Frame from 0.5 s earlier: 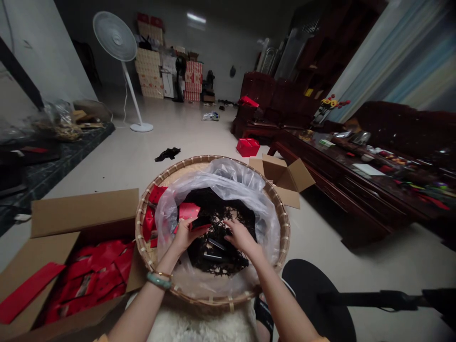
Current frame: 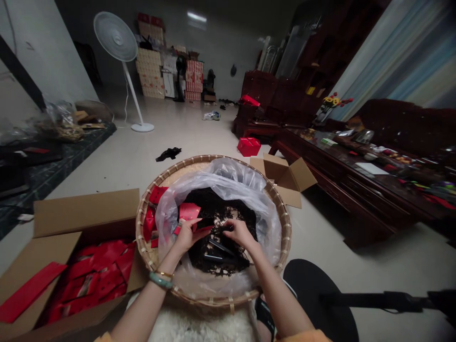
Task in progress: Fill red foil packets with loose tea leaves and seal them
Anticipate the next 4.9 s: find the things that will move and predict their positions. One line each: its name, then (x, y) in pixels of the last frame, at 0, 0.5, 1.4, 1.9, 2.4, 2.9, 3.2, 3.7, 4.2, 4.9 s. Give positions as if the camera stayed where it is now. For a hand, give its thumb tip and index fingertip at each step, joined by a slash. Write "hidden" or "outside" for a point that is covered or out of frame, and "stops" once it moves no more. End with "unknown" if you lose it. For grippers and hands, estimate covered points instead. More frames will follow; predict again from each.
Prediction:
red foil packet: (202, 229) (207, 227) (206, 228) (208, 231) (206, 230) (209, 229) (210, 229) (214, 234) (215, 240) (203, 230)
loose dark tea leaves: (222, 226) (230, 213) hidden hidden hidden hidden hidden hidden hidden hidden
left hand: (212, 233)/(210, 223) (214, 234)/(213, 226) (215, 234)/(211, 229) (217, 235)/(215, 228) (216, 235)/(213, 228) (217, 237)/(216, 227) (219, 235)/(216, 227) (220, 242)/(218, 236) (217, 250)/(215, 245) (211, 234)/(214, 224)
right hand: (226, 233)/(224, 228) (232, 218)/(233, 214) (214, 225)/(203, 227) (208, 224)/(206, 223) (216, 232)/(213, 226) (213, 238)/(215, 230) (213, 233)/(210, 226) (213, 221)/(215, 216) (216, 212)/(225, 223) (215, 231)/(215, 229)

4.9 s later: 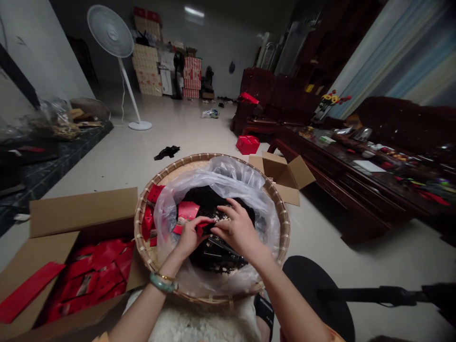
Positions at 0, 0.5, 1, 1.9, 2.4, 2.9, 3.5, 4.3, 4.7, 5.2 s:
red foil packet: (202, 228) (203, 232) (204, 229) (205, 231) (209, 233) (213, 233) (209, 245) (196, 230) (197, 232) (206, 243)
black corded heat sealer: (219, 251) (219, 251) (219, 251) (219, 251) (219, 251) (219, 251) (219, 251) (215, 251) (229, 239) (220, 223)
left hand: (210, 233)/(213, 222) (205, 235)/(212, 223) (213, 233)/(210, 223) (211, 236)/(213, 224) (213, 239)/(215, 230) (219, 243)/(219, 232) (214, 220)/(211, 228) (205, 223)/(201, 219) (206, 227)/(201, 223) (219, 239)/(217, 231)
right hand: (214, 229)/(214, 227) (208, 232)/(208, 229) (213, 226)/(213, 224) (210, 235)/(210, 230) (211, 245)/(206, 235) (217, 235)/(216, 229) (215, 225)/(217, 225) (219, 261)/(216, 241) (235, 249)/(232, 228) (221, 230)/(216, 219)

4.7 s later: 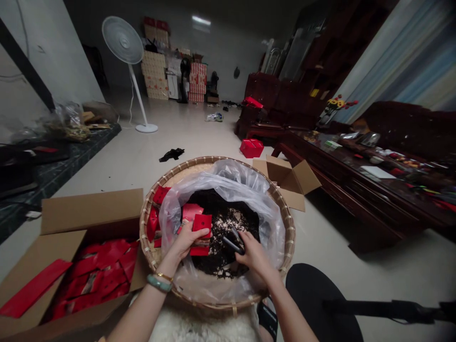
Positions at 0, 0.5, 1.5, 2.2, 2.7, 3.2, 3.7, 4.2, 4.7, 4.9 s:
red foil packet: (201, 235) (210, 245) (207, 247) (206, 249) (206, 250) (204, 251) (202, 253) (201, 246) (206, 251) (208, 249)
black corded heat sealer: (234, 242) (225, 226) (219, 225) (217, 227) (216, 227) (216, 230) (219, 232) (238, 226) (243, 235) (243, 235)
left hand: (211, 230)/(205, 225) (223, 242)/(220, 234) (213, 218)/(216, 219) (213, 221)/(215, 224) (212, 223)/(214, 225) unknown
right hand: (238, 253)/(236, 231) (225, 233)/(220, 222) (220, 228)/(215, 226) (210, 225)/(217, 231) (210, 225)/(217, 232) (214, 229)/(219, 233) (221, 227)/(222, 235) (244, 220)/(242, 227) (212, 229)/(211, 236) (221, 225)/(219, 234)

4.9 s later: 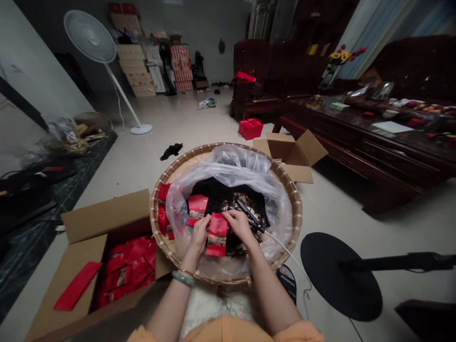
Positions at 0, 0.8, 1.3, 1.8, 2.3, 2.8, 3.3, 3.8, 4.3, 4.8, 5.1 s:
red foil packet: (197, 208) (199, 205) (211, 218) (211, 219) (211, 218) (215, 218) (198, 209) (198, 208) (200, 209) (201, 208) (204, 206)
loose dark tea leaves: hidden hidden hidden hidden hidden hidden (218, 231) (218, 224) (214, 230) (217, 219) (226, 206)
left hand: (210, 215)/(214, 217) (198, 213)/(196, 206) (209, 214)/(206, 212) (208, 214)/(206, 212) (199, 208)/(206, 208) (213, 226)/(216, 206) (202, 213)/(194, 201) (203, 214)/(193, 201) (205, 214)/(196, 201) (206, 213)/(197, 200) (210, 211)/(200, 199)
right hand: (225, 211)/(225, 219) (225, 208)/(222, 207) (220, 212)/(219, 196) (218, 213)/(219, 218) (222, 211)/(213, 217) (217, 211)/(210, 217) (224, 257)/(223, 224) (218, 223)/(216, 215) (203, 246)/(204, 220) (212, 224)/(209, 213) (227, 198)/(225, 199)

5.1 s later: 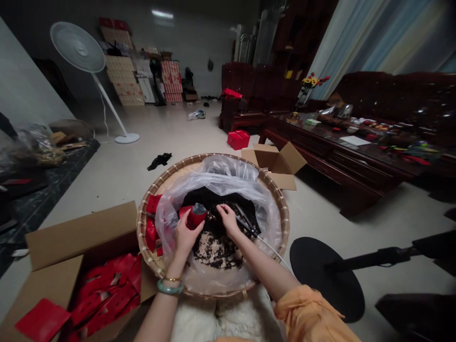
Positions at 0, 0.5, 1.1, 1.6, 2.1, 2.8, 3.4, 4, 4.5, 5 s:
red foil packet: (196, 217) (199, 220) (207, 222) (206, 221) (204, 223) (201, 222) (201, 224) (205, 226) (203, 227) (206, 228)
loose dark tea leaves: (217, 216) (224, 216) (225, 202) (214, 207) (210, 210) (206, 214) hidden hidden hidden hidden
left hand: (201, 221)/(191, 209) (205, 223)/(195, 211) (211, 227)/(205, 213) (210, 226)/(204, 213) (210, 226)/(203, 213) (207, 225)/(199, 212) (206, 224)/(199, 213) (211, 226)/(205, 217) (209, 227)/(205, 220) (207, 232)/(209, 221)
right hand: (218, 207)/(216, 209) (229, 205)/(224, 206) (234, 191)/(228, 193) (224, 195)/(215, 195) (215, 206)/(211, 199) (210, 215)/(206, 209) (203, 218)/(201, 216) (211, 213)/(207, 213) (208, 224)/(206, 221) (206, 233)/(207, 224)

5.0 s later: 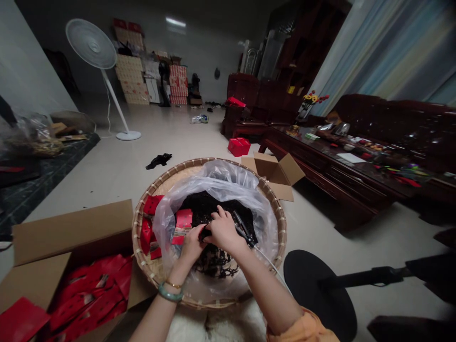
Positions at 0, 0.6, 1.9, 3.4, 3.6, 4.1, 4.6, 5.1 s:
red foil packet: (204, 233) (205, 232) (205, 231) (211, 239) (213, 241) (204, 229) stops
left hand: (204, 237)/(207, 226) (212, 235)/(207, 226) (207, 233)/(208, 223) (215, 235)/(215, 230) (218, 242)/(217, 235) (210, 235)/(208, 226) (206, 232)/(203, 223) (207, 233)/(206, 224)
right hand: (204, 239)/(206, 229) (216, 213)/(212, 214) (206, 243)/(205, 230) (213, 224)/(217, 228) (212, 226)/(213, 226) (224, 220)/(220, 219) (222, 240)/(217, 236) (224, 221)/(220, 218)

